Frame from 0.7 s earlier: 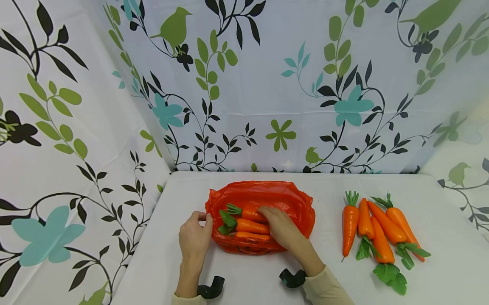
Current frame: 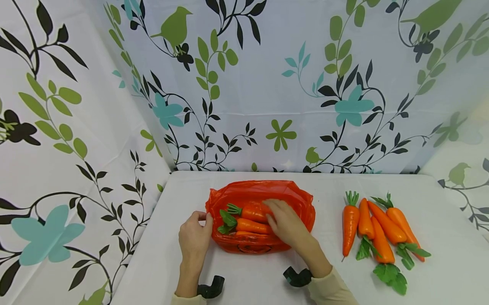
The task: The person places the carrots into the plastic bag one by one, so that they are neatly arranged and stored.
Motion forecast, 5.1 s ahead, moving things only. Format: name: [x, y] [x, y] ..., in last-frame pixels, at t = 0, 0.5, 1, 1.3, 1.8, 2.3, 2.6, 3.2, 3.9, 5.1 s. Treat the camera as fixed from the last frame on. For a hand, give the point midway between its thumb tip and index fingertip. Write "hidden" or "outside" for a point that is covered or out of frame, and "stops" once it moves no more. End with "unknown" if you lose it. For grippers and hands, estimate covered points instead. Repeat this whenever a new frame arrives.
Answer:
orange carrot with thin green stalks: [350, 227] [350, 227] [350, 227] [350, 227] [350, 227] hidden hidden hidden [334, 213] [332, 204]
right hand: [260, 210] [270, 202] [288, 191] [301, 186] [317, 185] [327, 191] [329, 195] [331, 200] [327, 211] [324, 197]

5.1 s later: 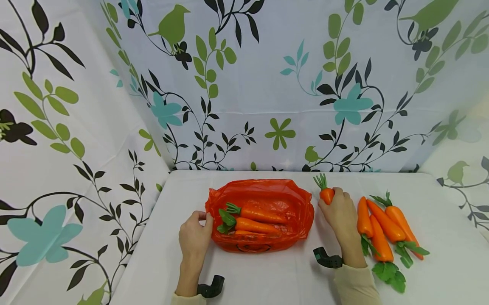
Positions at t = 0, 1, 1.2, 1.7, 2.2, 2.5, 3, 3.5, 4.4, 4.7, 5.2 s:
orange carrot with thin green stalks: [331, 202] [323, 202] [319, 201] [302, 197] [285, 197] [276, 199] [268, 199] [263, 198] stops
right hand: [323, 195] [309, 187] [303, 186] [284, 189] [267, 193] [258, 197] [250, 198] [246, 198] [250, 200] stops

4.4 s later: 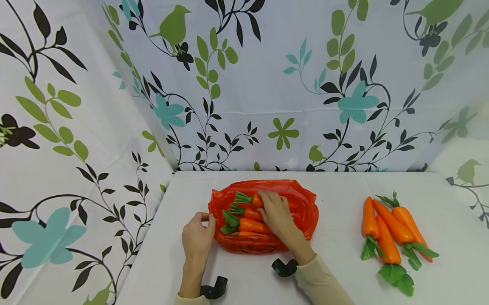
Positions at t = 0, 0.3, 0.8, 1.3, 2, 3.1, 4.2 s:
right hand: [253, 201] [252, 200] [254, 203] [254, 203] [256, 202] [275, 201] [326, 191]

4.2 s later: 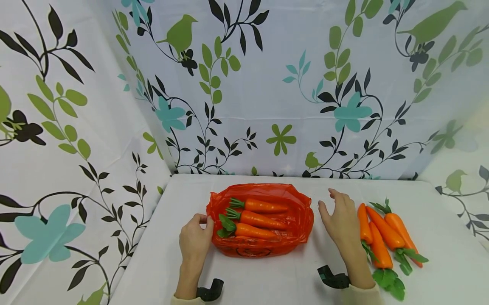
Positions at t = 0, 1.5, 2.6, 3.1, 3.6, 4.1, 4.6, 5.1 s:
short orange carrot with green leaves: [364, 225] hidden [353, 219] [351, 217] [347, 211] [340, 203] [334, 196] [321, 193]
right hand: [321, 196] [352, 209] [348, 222] [348, 219] [342, 213] [336, 207] [330, 200] [318, 198]

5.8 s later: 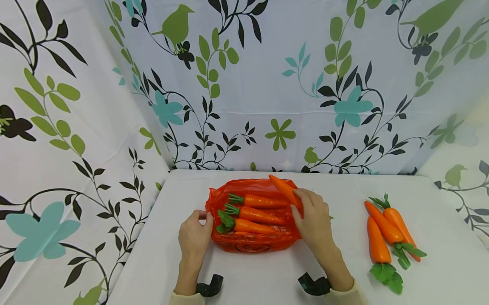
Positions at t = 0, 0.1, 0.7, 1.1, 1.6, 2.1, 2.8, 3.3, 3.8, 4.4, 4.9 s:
short orange carrot with green leaves: [289, 192] [283, 192] [258, 205] [251, 213] [254, 218] [254, 227] [256, 229] stops
right hand: [288, 199] [284, 200] [260, 212] [253, 216] [255, 220] [255, 228] [256, 232] [259, 225] [275, 212] [303, 199] [323, 194]

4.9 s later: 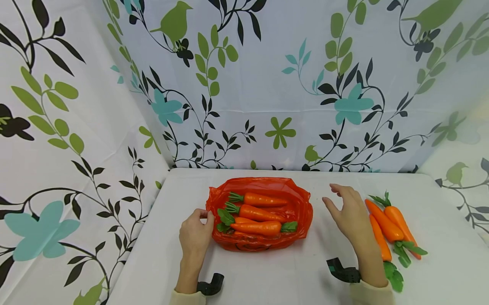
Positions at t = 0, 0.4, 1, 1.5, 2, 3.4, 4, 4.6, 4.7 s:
orange carrot with long green leaves: [385, 223] [385, 223] [385, 223] [385, 223] [382, 214] [383, 216] [380, 210] [363, 203] [360, 202]
right hand: [323, 192] [342, 191] [358, 195] [368, 202] [375, 209] [377, 216] [371, 209] [357, 202] [355, 201]

